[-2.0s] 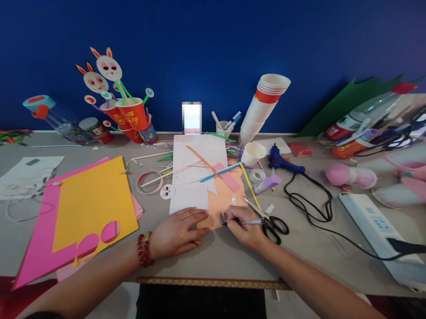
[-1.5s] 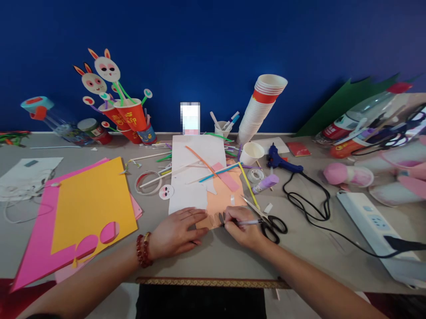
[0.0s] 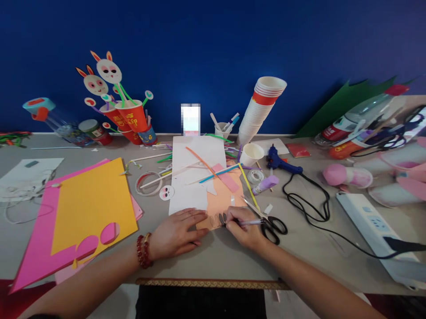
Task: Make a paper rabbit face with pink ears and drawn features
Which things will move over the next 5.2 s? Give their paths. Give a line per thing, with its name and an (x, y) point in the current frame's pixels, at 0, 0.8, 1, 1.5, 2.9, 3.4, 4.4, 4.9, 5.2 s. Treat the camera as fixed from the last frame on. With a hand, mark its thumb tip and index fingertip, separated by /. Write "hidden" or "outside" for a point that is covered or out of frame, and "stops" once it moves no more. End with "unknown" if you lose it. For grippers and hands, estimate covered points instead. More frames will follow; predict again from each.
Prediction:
black pen with clear barrel: (242, 222) (242, 223) (242, 223) (250, 221) (244, 220) (243, 220) (246, 221) (247, 226) (239, 245)
left hand: (199, 245)/(208, 232) (199, 245)/(208, 232) (199, 245)/(208, 232) (198, 233)/(200, 234) (196, 234)/(206, 226) (197, 234)/(206, 226) (197, 234)/(206, 226) (198, 231)/(203, 235) (197, 240)/(205, 240)
right hand: (228, 221)/(234, 228) (228, 221)/(234, 229) (228, 221)/(233, 229) (231, 216)/(233, 220) (229, 218)/(230, 224) (230, 218)/(231, 225) (231, 219)/(234, 226) (229, 224)/(230, 225) (218, 247)/(218, 248)

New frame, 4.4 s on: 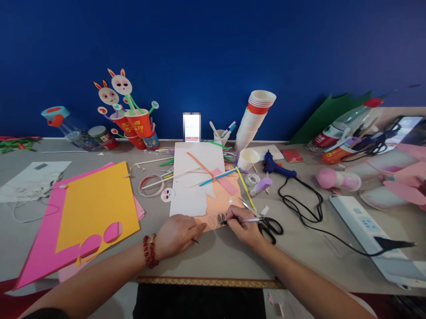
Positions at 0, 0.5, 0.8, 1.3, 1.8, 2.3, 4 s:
black pen with clear barrel: (243, 221) (243, 225) (235, 244) (240, 275) hidden hidden hidden
left hand: (197, 234)/(206, 226) (198, 230)/(202, 234) (197, 239)/(205, 239) (208, 263)/(209, 253) (225, 283)/(240, 261) (227, 276)/(238, 254) (220, 294)/(193, 290)
right hand: (229, 219)/(232, 226) (226, 222)/(227, 223) (216, 242)/(216, 243) (222, 265)/(200, 245) (249, 272)/(202, 264) (243, 249)/(205, 272) outside

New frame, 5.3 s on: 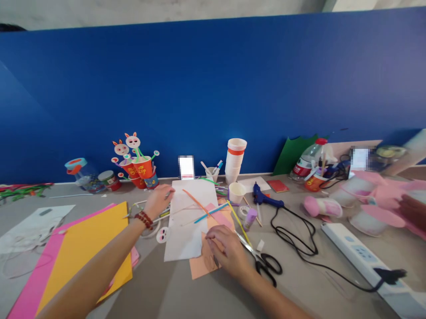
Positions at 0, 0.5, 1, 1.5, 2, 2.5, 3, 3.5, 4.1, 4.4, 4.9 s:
blue-capped marker: (218, 167) (218, 163) (218, 159) (197, 172) (212, 162) (213, 166) (207, 167) stops
left hand: (172, 193)/(176, 193) (221, 168)/(219, 165) (218, 161)/(216, 162) (200, 172)/(199, 171) (212, 163)/(212, 161) (216, 163)/(214, 160) (206, 162)/(210, 161) (200, 168)/(204, 167) (185, 203)/(191, 203) (172, 227)/(179, 226) (190, 241)/(193, 245)

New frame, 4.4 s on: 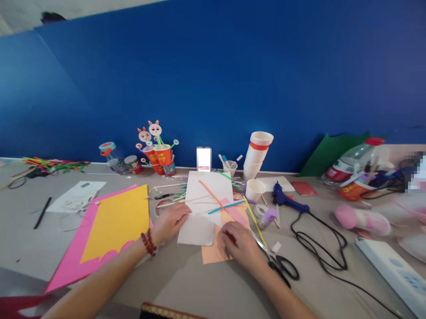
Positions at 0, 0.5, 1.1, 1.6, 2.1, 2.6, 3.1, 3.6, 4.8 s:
white paper sheet: (204, 206) (204, 206) (204, 206) (204, 206) (204, 206) (197, 200) (193, 193) (191, 191) (182, 182)
left hand: (187, 213)/(193, 213) (203, 228)/(205, 232) (192, 217)/(195, 218) (195, 220)/(199, 220) (185, 193)/(184, 184) (179, 185)/(178, 177) (175, 178)/(171, 172) (171, 181)/(166, 171) (160, 178)/(158, 176)
right hand: (225, 234)/(223, 238) (223, 230)/(221, 235) (224, 229)/(222, 234) (224, 229)/(223, 235) (225, 233)/(221, 235) (224, 235)/(220, 236) (225, 235)/(221, 237) (227, 227)/(222, 222) (230, 184)/(228, 183)

